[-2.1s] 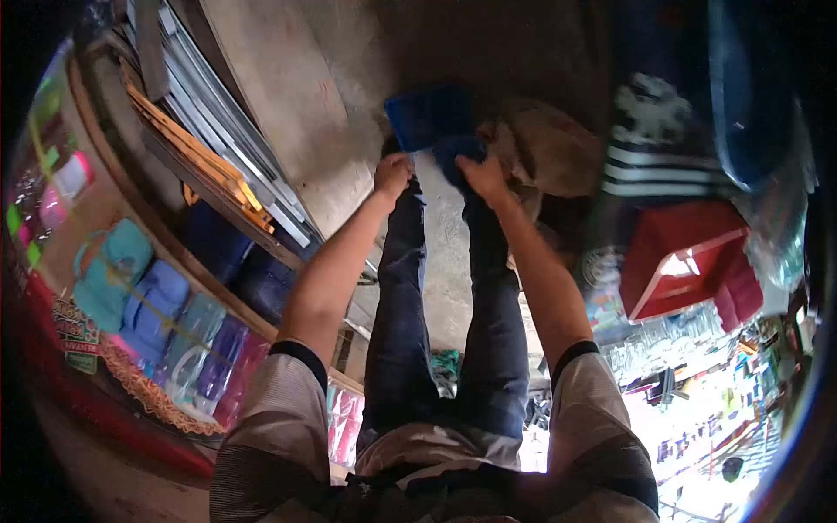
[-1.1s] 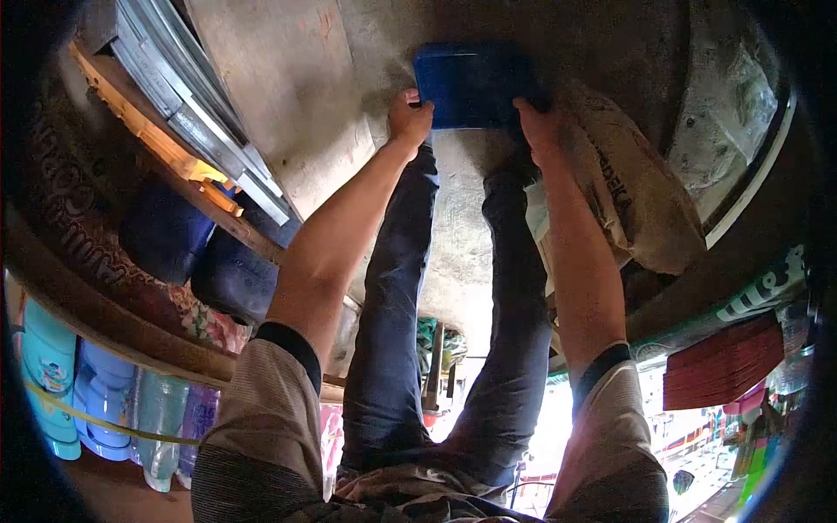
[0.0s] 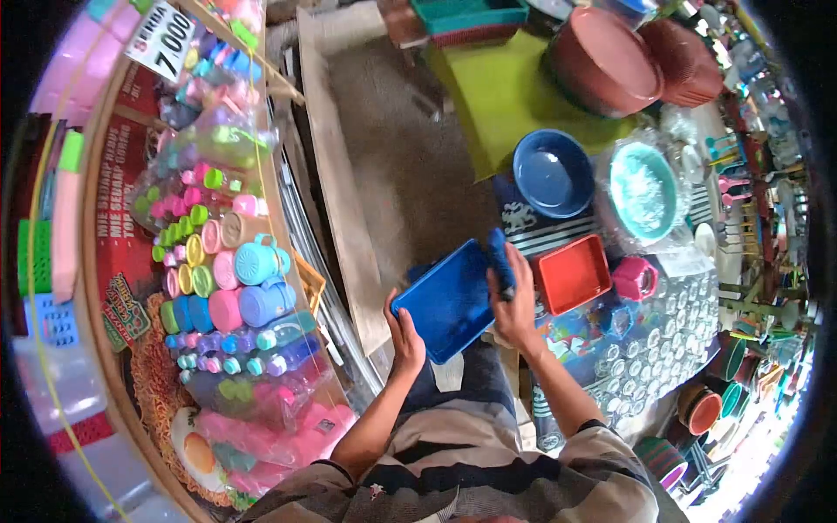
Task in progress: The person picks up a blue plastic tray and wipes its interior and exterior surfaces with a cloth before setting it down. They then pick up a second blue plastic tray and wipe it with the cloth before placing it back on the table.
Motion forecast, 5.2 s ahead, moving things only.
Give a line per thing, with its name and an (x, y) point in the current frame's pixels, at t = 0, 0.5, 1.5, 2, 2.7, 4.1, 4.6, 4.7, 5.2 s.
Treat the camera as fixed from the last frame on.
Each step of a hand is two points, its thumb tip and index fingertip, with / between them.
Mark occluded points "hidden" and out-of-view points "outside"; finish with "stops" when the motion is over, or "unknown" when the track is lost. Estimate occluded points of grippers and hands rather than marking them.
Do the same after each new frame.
blue plastic tray: (447, 301) (502, 341) (529, 362) (477, 357) (493, 379) (491, 385) (536, 392) (529, 379) (470, 360)
dark blue cloth: (500, 263) (446, 372) (438, 393) (461, 424) (530, 367) (504, 378) (466, 436) (469, 436) (491, 435)
left hand: (399, 308)/(395, 292) (401, 363)/(418, 325) (462, 393)/(453, 332) (374, 340)/(399, 305) (402, 378)/(431, 338) (427, 385)/(444, 340) (458, 371)/(481, 344) (445, 351)/(471, 333) (420, 311)/(447, 317)
right hand: (491, 275)/(510, 245) (455, 392)/(459, 350) (419, 425)/(428, 378) (485, 460)/(470, 428) (501, 390)/(554, 339) (488, 415)/(517, 375) (441, 458)/(487, 413) (447, 459)/(486, 412) (502, 441)/(500, 425)

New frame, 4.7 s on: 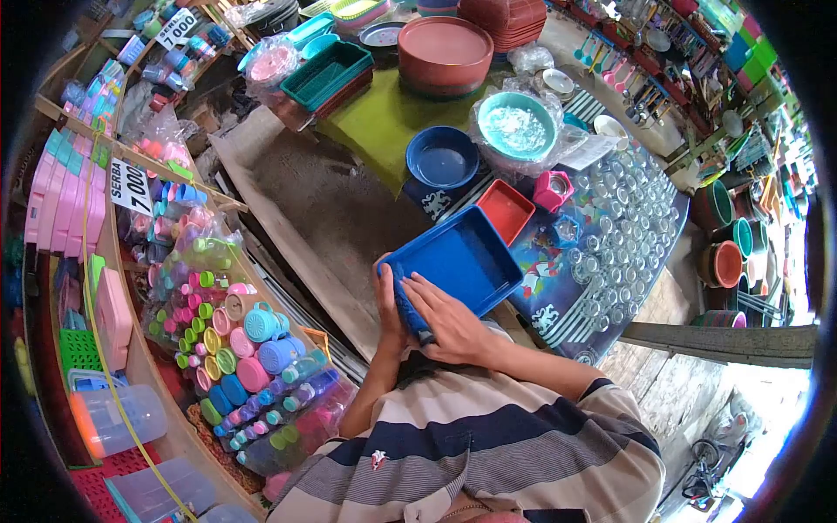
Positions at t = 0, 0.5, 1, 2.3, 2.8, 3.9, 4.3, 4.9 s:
blue plastic tray: (452, 269) (414, 285) (429, 285) (409, 251) (410, 256) (441, 273) (425, 282) (438, 278)
dark blue cloth: (413, 309) (450, 321) (499, 258) (421, 308) (415, 303) (419, 236) (414, 246) (445, 240)
left hand: (375, 268)/(393, 258) (356, 260)/(380, 262) (352, 260)/(389, 251) (366, 261)/(402, 242) (370, 256)/(392, 241) (371, 264)/(394, 244) (359, 271)/(385, 247) (360, 274)/(394, 250)
right hand: (415, 340)/(408, 281) (464, 323)/(450, 309) (469, 273)/(466, 254) (413, 333)/(404, 292) (410, 324)/(399, 283) (398, 271)/(393, 223) (402, 260)/(393, 222) (422, 264)/(425, 222)

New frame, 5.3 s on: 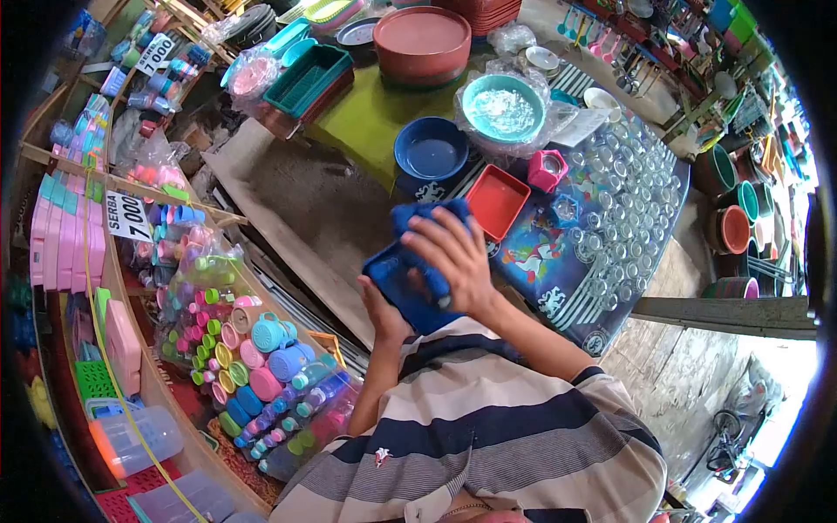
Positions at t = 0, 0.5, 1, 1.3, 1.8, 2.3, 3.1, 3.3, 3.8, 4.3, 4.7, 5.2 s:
blue plastic tray: (418, 275) (431, 244) (479, 256) (513, 247) (502, 207) (498, 200) stops
dark blue cloth: (428, 242) (459, 262) (555, 247) (566, 249) (541, 224) (524, 224) (476, 251) (454, 272) (440, 291) (432, 274) (434, 276) (427, 281)
left hand: (354, 277)/(384, 252) (374, 243)/(412, 224) (413, 221)/(444, 240) (482, 188)/(481, 215) (490, 178)/(490, 176) (473, 186)/(475, 176) (452, 200)/(445, 206) (418, 249)/(419, 256) (407, 301)/(408, 303) (411, 300)/(410, 303) (411, 298)/(410, 301) (400, 310)/(408, 314)
right hand: (416, 270)/(407, 235) (452, 273)/(446, 245) (550, 212)/(537, 231) (559, 229)/(568, 252) (530, 211)/(532, 222) (519, 203)/(526, 215) (470, 250)/(471, 252) (454, 272)/(451, 272) (432, 289)/(439, 284) (424, 275)/(432, 266) (425, 279)/(437, 269) (423, 284)/(430, 277)

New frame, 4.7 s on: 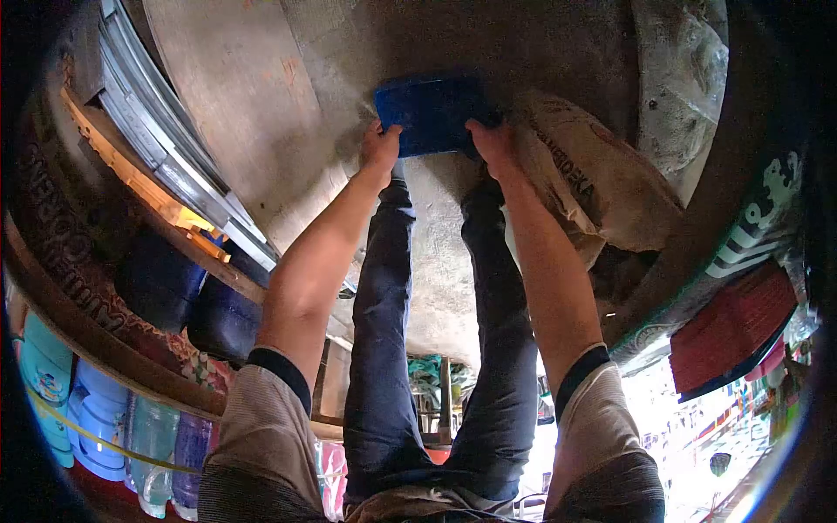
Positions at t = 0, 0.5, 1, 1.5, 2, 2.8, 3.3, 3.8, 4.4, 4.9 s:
blue plastic tray: (430, 116) (421, 169) (459, 430) outside hidden hidden hidden hidden hidden hidden
dark blue cloth: (485, 127) (476, 159) (535, 433) hidden hidden hidden hidden hidden hidden hidden
left hand: (399, 126)/(392, 121) (362, 170)/(374, 179) (351, 432)/(392, 367) unknown
right hand: (464, 121)/(498, 113) (462, 168)/(487, 150) (529, 450)/(551, 413) unknown

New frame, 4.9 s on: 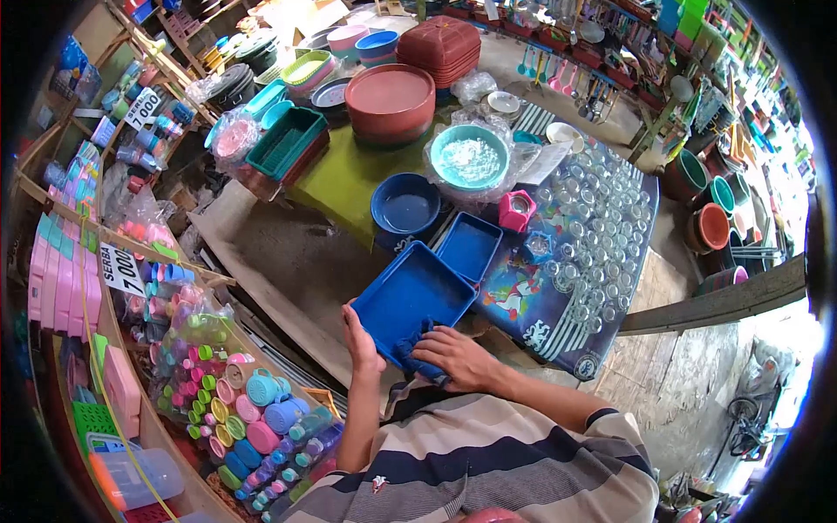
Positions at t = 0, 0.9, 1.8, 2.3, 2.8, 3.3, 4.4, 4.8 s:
blue plastic tray: (412, 305) (440, 285) (407, 313) (381, 304) (378, 286) (402, 285) (418, 323) (412, 279)
dark blue cloth: (422, 354) (401, 320) (406, 279) (405, 290) (392, 336) (461, 280) (435, 283) (388, 325)
left hand: (341, 307)/(362, 297) (370, 306)/(390, 291) (363, 322)/(371, 308) (344, 328)/(349, 314) (357, 325)/(353, 305) (392, 336)/(380, 308) (373, 331)/(398, 313) (402, 325)/(412, 291)
right hand: (430, 377)/(415, 351) (396, 341)/(391, 304) (394, 301)/(406, 256) (405, 311)/(405, 273) (380, 341)/(380, 331) (433, 282)/(430, 276) (422, 296)/(420, 259) (383, 355)/(374, 321)

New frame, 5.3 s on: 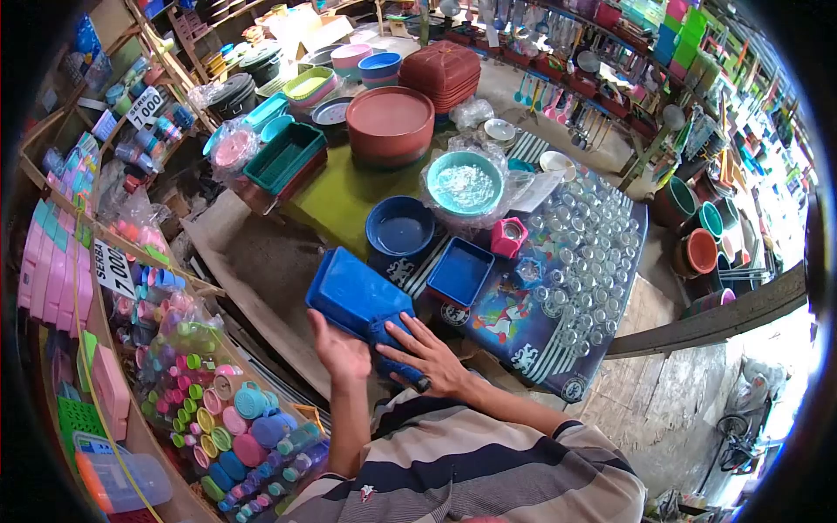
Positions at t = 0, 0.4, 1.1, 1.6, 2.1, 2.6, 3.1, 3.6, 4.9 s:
blue plastic tray: (358, 298) (417, 314) (382, 325) (451, 331) (458, 321) (429, 331) (414, 313) (425, 314) (467, 260)
dark blue cloth: (396, 350) (378, 317) (427, 298) (416, 297) (418, 320) (460, 281) (456, 295) (492, 318) (494, 283)
left hand: (305, 310)/(337, 286) (357, 328)/(380, 301) (342, 328)/(357, 313) (371, 323)/(393, 306) (383, 329)/(392, 306) (370, 327)/(387, 319) (347, 317)/(378, 301) (353, 311)/(375, 312) (442, 261)/(438, 249)
right hand: (396, 379)/(377, 342) (377, 350)/(359, 307) (423, 317)/(417, 286) (416, 334)/(396, 289) (418, 346)/(404, 307) (447, 286)/(451, 263) (447, 313)/(457, 279) (503, 308)/(496, 308) (488, 272)/(494, 276)

